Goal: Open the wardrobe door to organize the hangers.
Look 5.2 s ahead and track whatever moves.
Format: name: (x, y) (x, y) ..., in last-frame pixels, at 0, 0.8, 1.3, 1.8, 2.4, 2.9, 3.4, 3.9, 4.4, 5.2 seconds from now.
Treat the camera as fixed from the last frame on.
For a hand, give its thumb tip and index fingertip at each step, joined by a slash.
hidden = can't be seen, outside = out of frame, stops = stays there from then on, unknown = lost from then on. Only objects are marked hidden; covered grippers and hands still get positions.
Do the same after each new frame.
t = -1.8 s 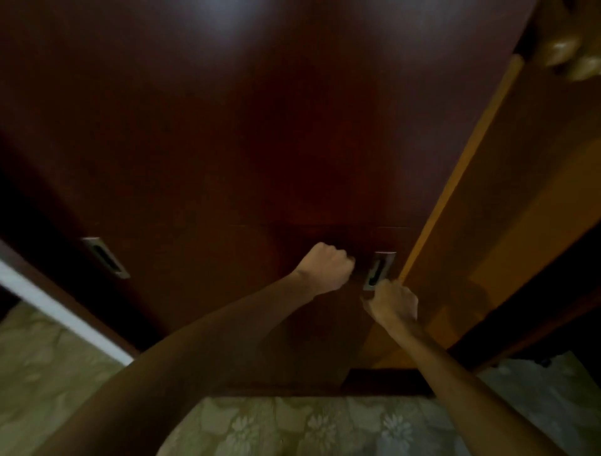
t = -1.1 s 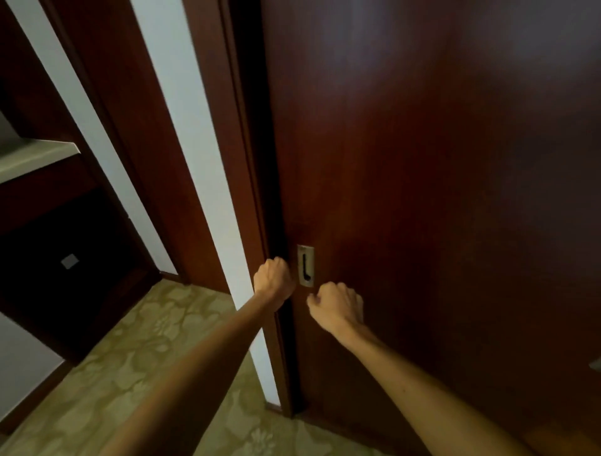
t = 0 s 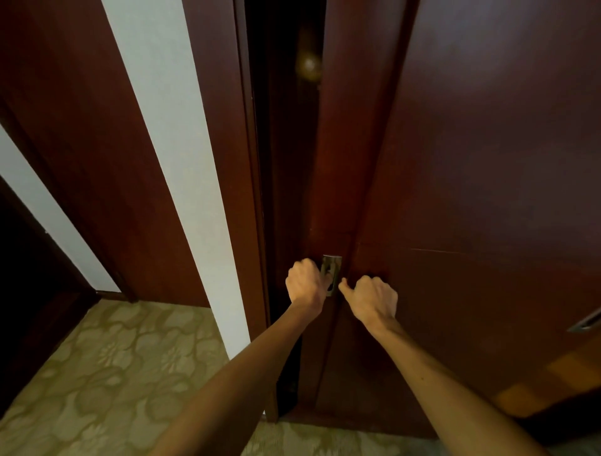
dark red sliding wardrobe door: (338, 197) (423, 206) (498, 215) (585, 226) outside outside stops
red satin padded hanger: hidden hidden hidden hidden hidden hidden outside outside outside (558, 91)
red satin padded hanger: hidden hidden hidden hidden hidden hidden outside outside outside (518, 65)
left hand: (324, 274)/(316, 278) (395, 278)/(379, 281) (451, 283)/(429, 284) (495, 291)/(484, 288) (527, 295)/(521, 286) (522, 296)/(523, 295) (515, 245)/(513, 239) outside outside (565, 72)/(527, 89)
right hand: (343, 277)/(357, 303) (411, 286)/(429, 313) (460, 290)/(480, 316) (508, 295)/(528, 323) (546, 305)/(550, 314) (534, 301)/(551, 322) (530, 270)/(537, 281) outside (515, 6)/outside (542, 106)/(558, 67)

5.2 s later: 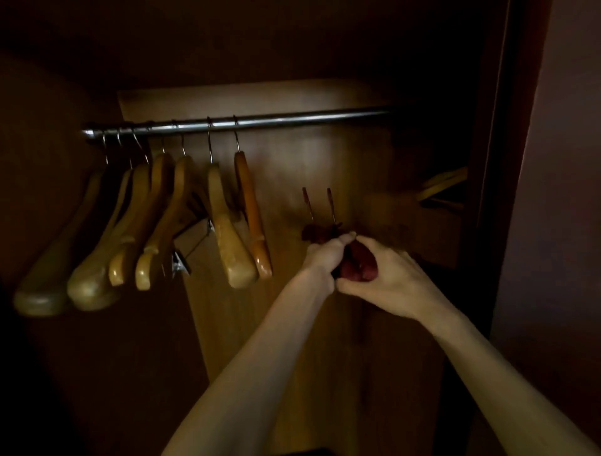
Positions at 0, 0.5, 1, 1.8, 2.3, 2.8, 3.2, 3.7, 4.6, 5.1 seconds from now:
red satin padded hanger: (355, 256) (308, 361) (283, 376) (334, 413) (352, 301) (304, 193) (300, 167) (307, 181) (307, 170) (307, 170)
red satin padded hanger: (316, 235) (290, 350) (273, 350) (359, 402) (416, 333) (344, 193) (328, 165) (336, 182) (348, 171) (348, 171)
reddish-brown wooden hanger: (252, 207) (252, 207) (252, 207) (252, 207) (252, 207) (252, 207) (252, 207) (252, 207) (226, 199) (228, 190)
thick pale wooden hanger: (225, 226) (225, 226) (225, 226) (225, 226) (225, 226) (225, 226) (225, 226) (225, 226) (213, 225) (230, 218)
left hand: (361, 234)/(348, 242) (307, 363)/(316, 361) (235, 382)/(250, 354) (346, 375)/(341, 391) (359, 279)/(358, 282) (309, 164)/(312, 177) (297, 135)/(303, 150) (296, 155)/(299, 175) (240, 186)/(232, 200) (250, 170)/(254, 182)
right hand: (333, 282)/(345, 237) (334, 358)/(335, 299) (304, 386)/(312, 338) (325, 387)/(329, 345) (378, 314)/(380, 324) (320, 183)/(321, 191) (307, 153)/(311, 158) (316, 163)/(331, 170) (188, 251)/(243, 192) (203, 233)/(237, 205)

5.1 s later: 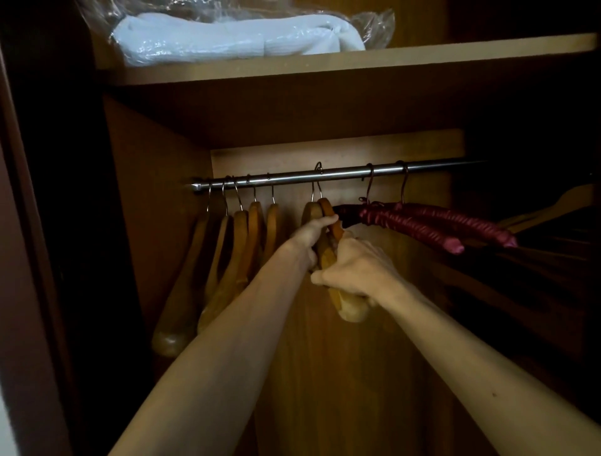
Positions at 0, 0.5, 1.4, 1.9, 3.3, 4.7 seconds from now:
reddish-brown wooden hanger: (336, 237) (372, 244) outside (373, 444) (377, 437) (334, 261)
thick pale wooden hanger: (329, 263) (356, 258) outside (342, 422) (445, 429) (367, 273)
left hand: (343, 218)/(343, 229) (343, 221)/(347, 226) outside outside (375, 345)/(377, 379) (327, 201)/(332, 229)
right hand: (309, 277)/(335, 250) (341, 252)/(352, 245) (388, 450)/(376, 381) (381, 452)/(384, 432) (408, 403)/(417, 365) (346, 245)/(347, 246)

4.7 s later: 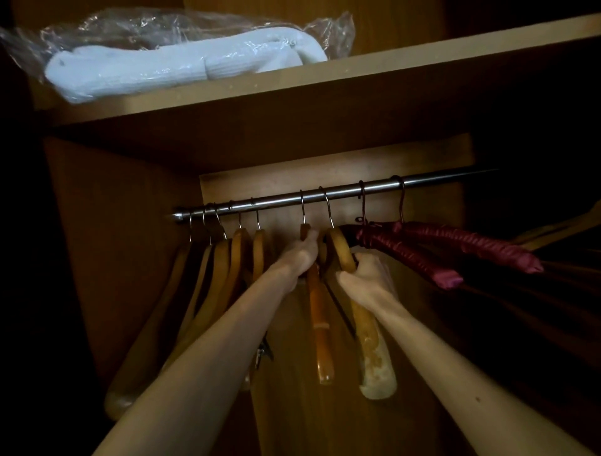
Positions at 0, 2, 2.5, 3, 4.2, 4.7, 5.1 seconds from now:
reddish-brown wooden hanger: (316, 296) (341, 288) stops
thick pale wooden hanger: (360, 306) (375, 300) stops
wooden hanger with metal clips: (259, 256) outside outside outside (258, 302) (265, 285) (272, 297)
wooden hanger with metal clips: (237, 265) (295, 455) outside outside (309, 301) (302, 286) (302, 298)
left hand: (314, 225)/(321, 254) outside outside outside (266, 268)/(260, 280) (266, 256)/(262, 260) (271, 257)/(270, 270)
right hand: (336, 274)/(337, 274) outside/(349, 421) unknown

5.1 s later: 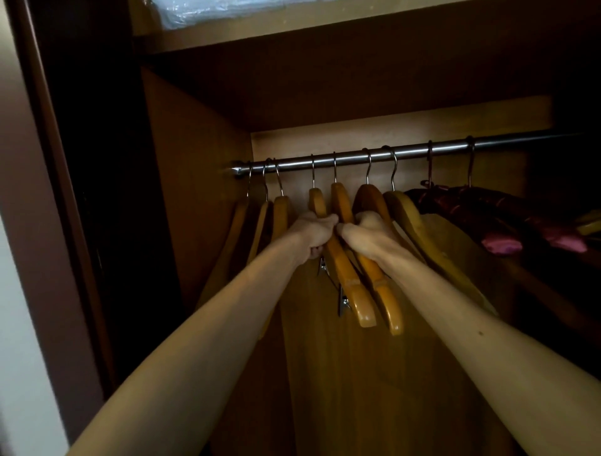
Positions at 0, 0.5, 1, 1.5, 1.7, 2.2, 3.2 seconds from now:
wooden hanger with metal clips: (336, 254) (321, 252) (442, 358) stops
wooden hanger with metal clips: (362, 259) (353, 251) (373, 267) stops
left hand: (334, 216)/(332, 229) (336, 252)/(327, 257) (496, 436)/(486, 444) outside outside outside outside
right hand: (336, 221)/(339, 230) (349, 281)/(355, 270) outside outside outside outside outside

